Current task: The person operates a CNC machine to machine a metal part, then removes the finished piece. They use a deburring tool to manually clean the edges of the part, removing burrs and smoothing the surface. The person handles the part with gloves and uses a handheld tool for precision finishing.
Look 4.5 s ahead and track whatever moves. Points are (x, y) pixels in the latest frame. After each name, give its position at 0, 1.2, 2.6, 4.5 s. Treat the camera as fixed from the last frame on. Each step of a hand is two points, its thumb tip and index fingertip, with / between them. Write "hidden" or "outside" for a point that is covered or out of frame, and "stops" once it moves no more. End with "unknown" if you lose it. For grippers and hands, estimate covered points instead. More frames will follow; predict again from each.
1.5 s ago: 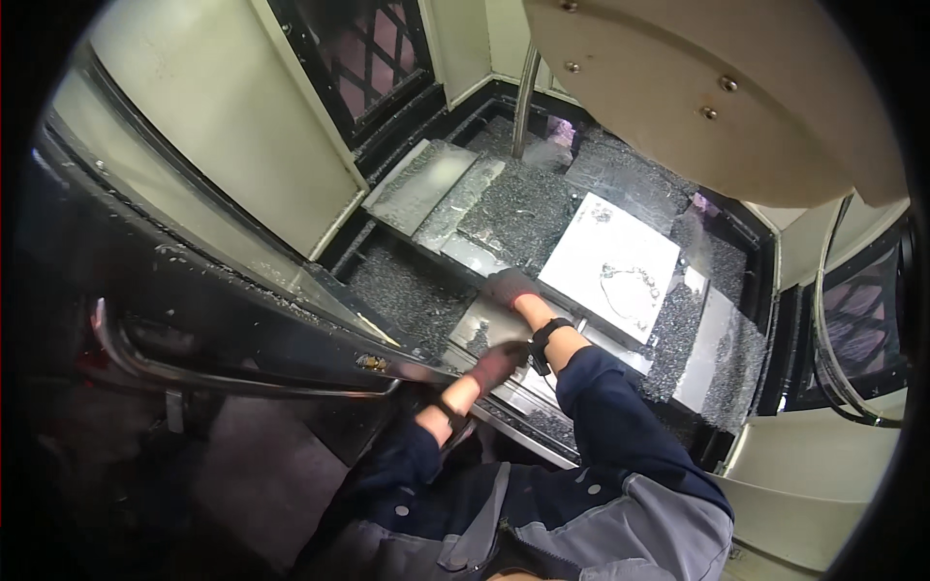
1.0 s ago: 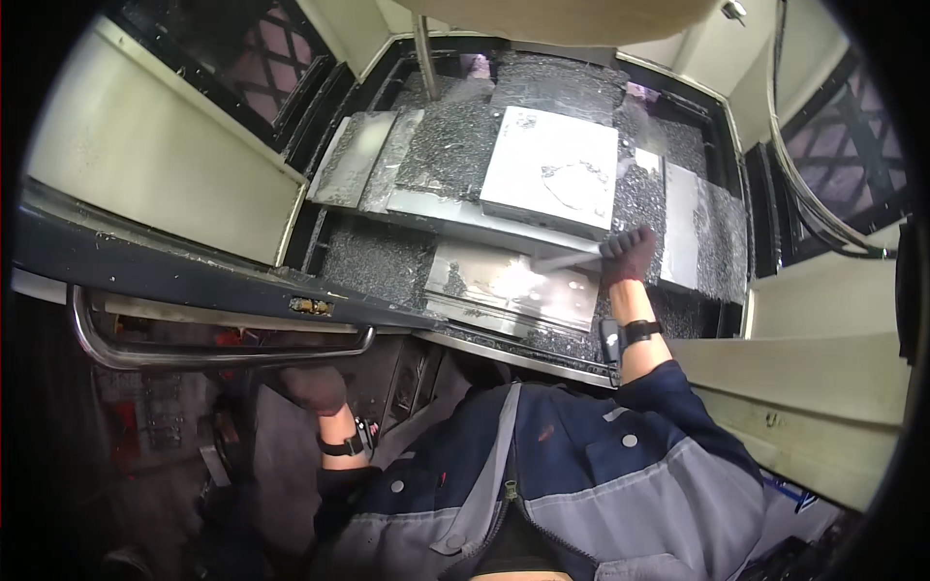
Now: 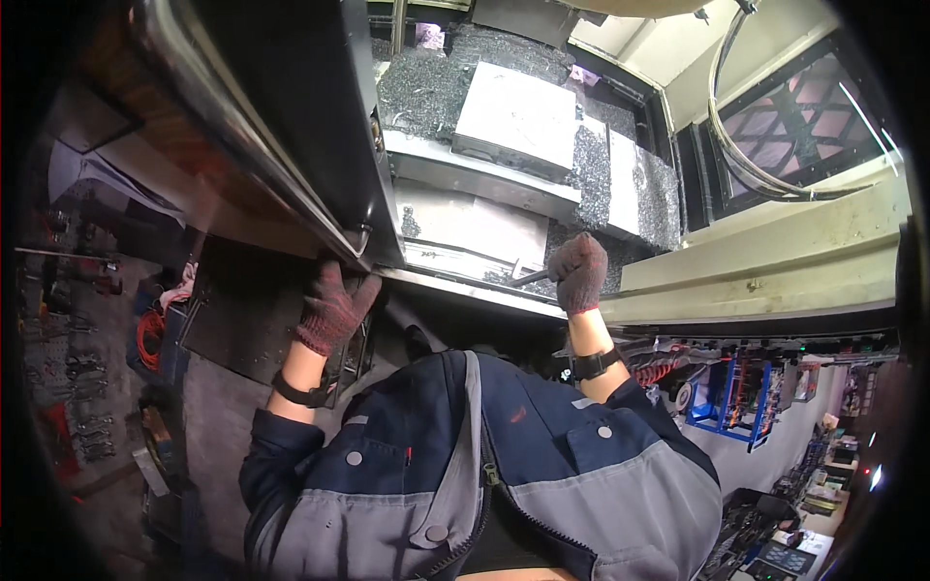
sliding machine door with steel handle: (283, 145) (358, 127) stops
L-shaped steel wrench: (535, 276) (515, 240) (514, 172) (278, 321)
left hand: (366, 278)/(352, 253) (394, 311)/(396, 313) (362, 344)/(365, 345) (301, 338)/(291, 342)
right hand: (588, 232)/(577, 259) (538, 247)/(546, 239) (540, 177)/(550, 173) (569, 399)/(573, 391)

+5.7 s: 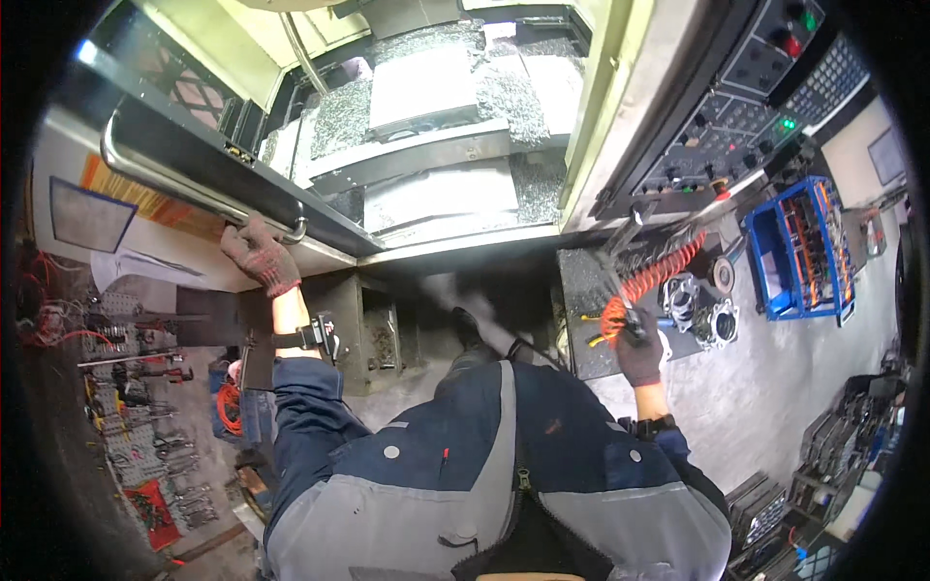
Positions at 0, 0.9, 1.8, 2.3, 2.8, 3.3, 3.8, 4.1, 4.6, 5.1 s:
sliding machine door with steel handle: (196, 182) (272, 140) (226, 144) (214, 132) (206, 136) (183, 128) (185, 136) (165, 130) (165, 144) (205, 146)
air blow gun with orange coiled hose: (628, 312) (518, 144) (698, 210) (750, 203) (702, 193) (462, 162) (450, 128) (476, 135) (482, 164) (587, 291)
left hand: (247, 213)/(245, 219) (333, 209)/(331, 216) (330, 216)/(323, 229) (326, 214)/(320, 228) (333, 211)/(327, 225) (332, 225)/(329, 233) (337, 231)/(333, 235) (320, 225)/(316, 239) (294, 219)/(299, 231) (418, 222)/(408, 210)
right hand: (621, 332)/(629, 311) (489, 150)/(513, 150) (639, 182)/(655, 169) (738, 182)/(724, 174) (649, 168)/(663, 160) (447, 165)/(467, 163) (436, 131)/(458, 131) (459, 139)/(482, 140) (469, 170)/(486, 165) (576, 302)/(594, 288)

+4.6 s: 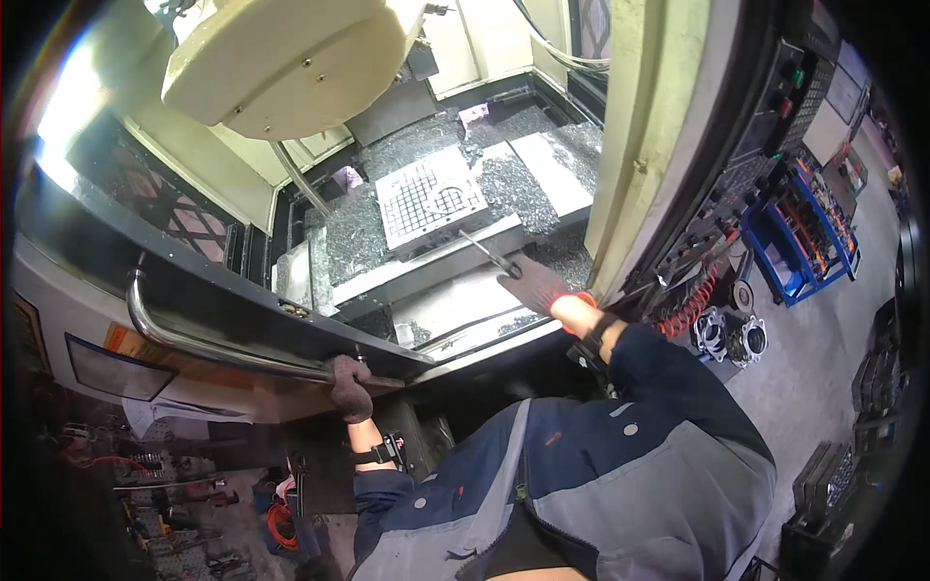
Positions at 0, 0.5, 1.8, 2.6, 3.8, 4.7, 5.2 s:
sliding machine door with steel handle: (218, 327) (237, 338) stops
air blow gun with orange coiled hose: (509, 267) (633, 362) (581, 325) (590, 323) (598, 353) (582, 356) (573, 353)
machined metal ring flange: (452, 198) (452, 198) (529, 261) (525, 304) (529, 319) (535, 334) (536, 332)
left hand: (344, 359)/(351, 370) (460, 336)/(445, 325) (512, 265)/(509, 267) (511, 310)/(507, 305) (517, 312)/(516, 311) (513, 343)/(517, 346) (517, 348)/(520, 349)
right hand: (503, 280)/(514, 269) (627, 374)/(637, 355) (585, 338)/(591, 331) (592, 337)/(599, 335) (605, 367)/(607, 362) (590, 368)/(596, 364) (579, 365)/(585, 360)

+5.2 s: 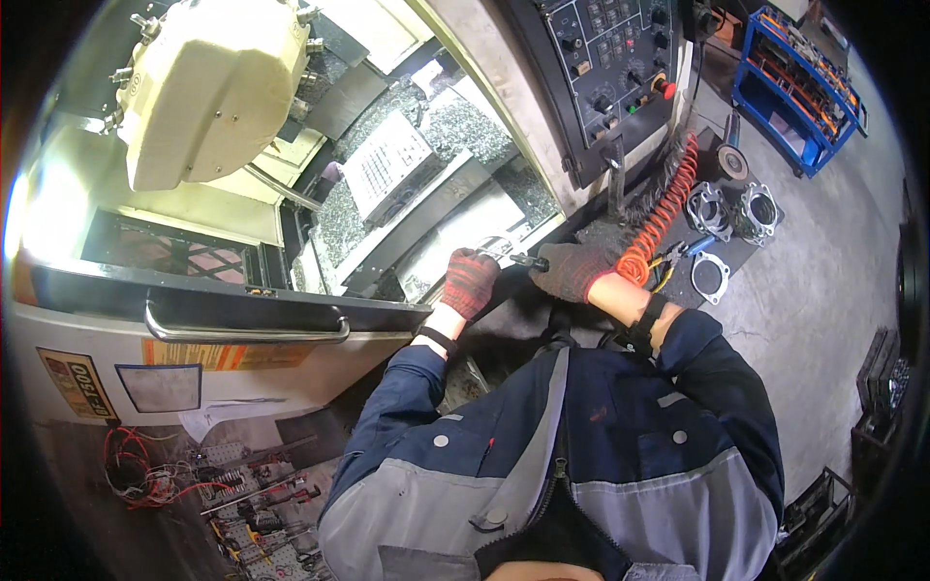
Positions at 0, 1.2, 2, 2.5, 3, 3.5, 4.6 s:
air blow gun with orange coiled hose: (530, 261) (465, 179) (474, 200) (505, 257) (563, 269) (564, 266) (523, 273)
machined metal ring flange: (496, 251) (455, 355) (447, 330) (444, 246) (476, 256) (471, 262) (475, 253)
left hand: (488, 272)/(491, 273) (459, 363)/(456, 367) (451, 340)/(452, 345) (440, 249)/(441, 248) (459, 258)/(466, 251) (450, 264)/(454, 259) (429, 237)/(485, 228)
right hand: (537, 272)/(550, 267) (453, 190)/(476, 184) (465, 214)/(482, 206) (504, 269)/(515, 262) (561, 279)/(575, 271) (567, 280)/(579, 269) (530, 288)/(532, 273)

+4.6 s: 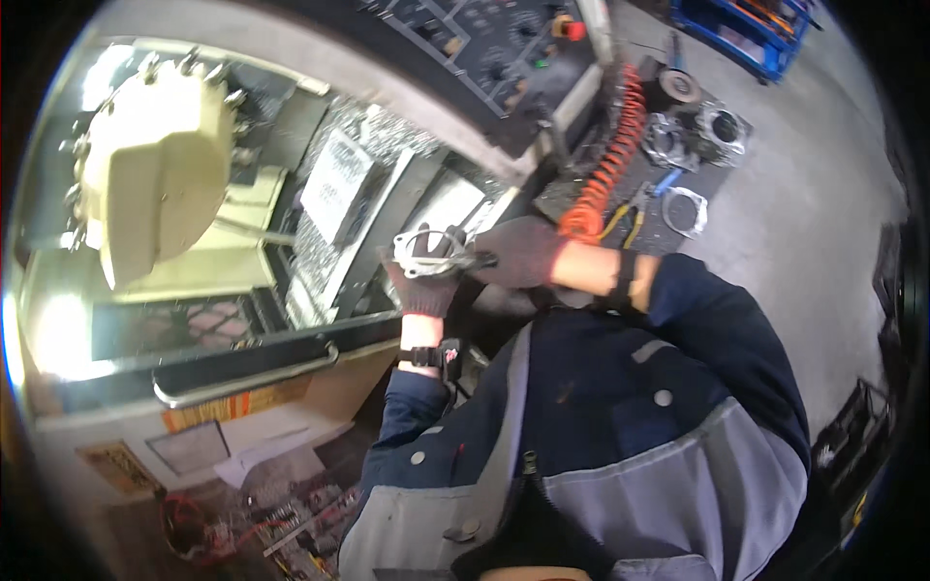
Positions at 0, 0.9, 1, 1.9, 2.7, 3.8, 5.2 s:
air blow gun with orange coiled hose: (477, 260) (488, 251) (490, 258) (488, 280) (523, 268) (547, 125) (547, 125)
machined metal ring flange: (426, 253) (406, 270) (403, 271) (399, 278) (439, 295) hidden (584, 306)
blue-handled deburring tool: (667, 182) (667, 182) (667, 182) (667, 182) (667, 182) (662, 188) (697, 449)
left hand: (379, 250)/(429, 226) (361, 275)/(405, 245) (361, 275)/(402, 246) (359, 285)/(399, 258) (398, 292)/(441, 272) (470, 395)/(478, 400) (570, 277)/(606, 297)
right hand: (480, 276)/(482, 259) (499, 256)/(512, 252) (503, 267)/(518, 262) (499, 289)/(515, 282) (530, 282)/(527, 265) (666, 190)/(669, 181) (693, 447)/(695, 449)

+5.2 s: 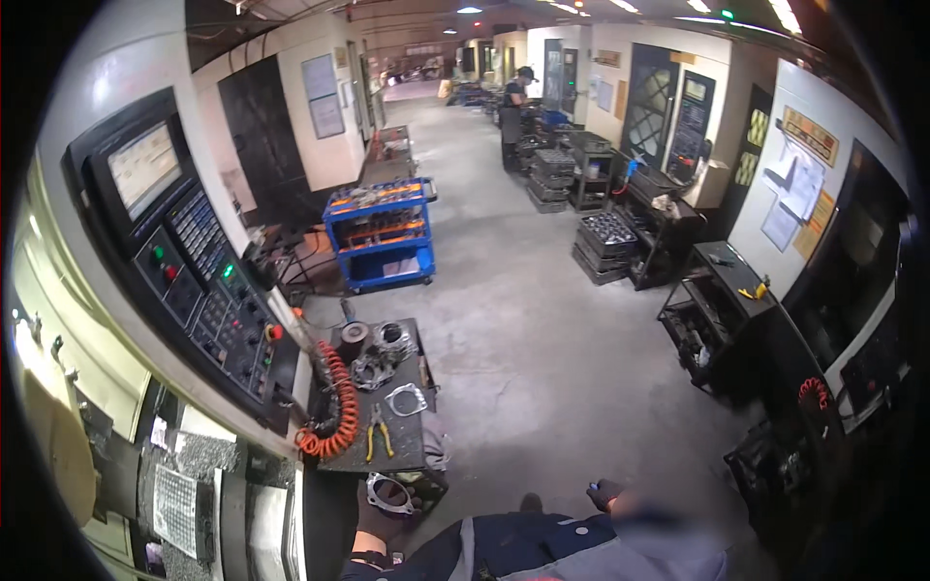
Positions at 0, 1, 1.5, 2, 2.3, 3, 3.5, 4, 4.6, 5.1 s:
machined metal ring flange: (389, 494) (534, 379) (508, 393) (490, 391) (483, 382) (471, 385) (486, 400) (469, 404) (471, 431) (481, 421)
blue-handled deburring tool: (594, 487) (579, 367) (538, 375) (507, 409) (494, 410) (498, 394) (507, 384) (485, 426) (509, 401) (505, 424)
left hand: (363, 483)/(398, 479) (507, 361)/(542, 350) (489, 385)/(519, 367) (485, 388)/(499, 364) (485, 378)/(495, 352) (461, 384)/(481, 356) (491, 398)/(497, 366) (469, 404)/(482, 367) (485, 426)/(484, 385) (497, 427)/(496, 382)
right hand: (587, 489)/(596, 488) (586, 378)/(589, 367) (548, 385)/(555, 375) (520, 423)/(528, 414) (508, 430)/(515, 417) (508, 409)/(518, 403) (517, 398)/(525, 390) (496, 446)/(507, 440) (516, 417)/(524, 412) (511, 438)/(525, 430)

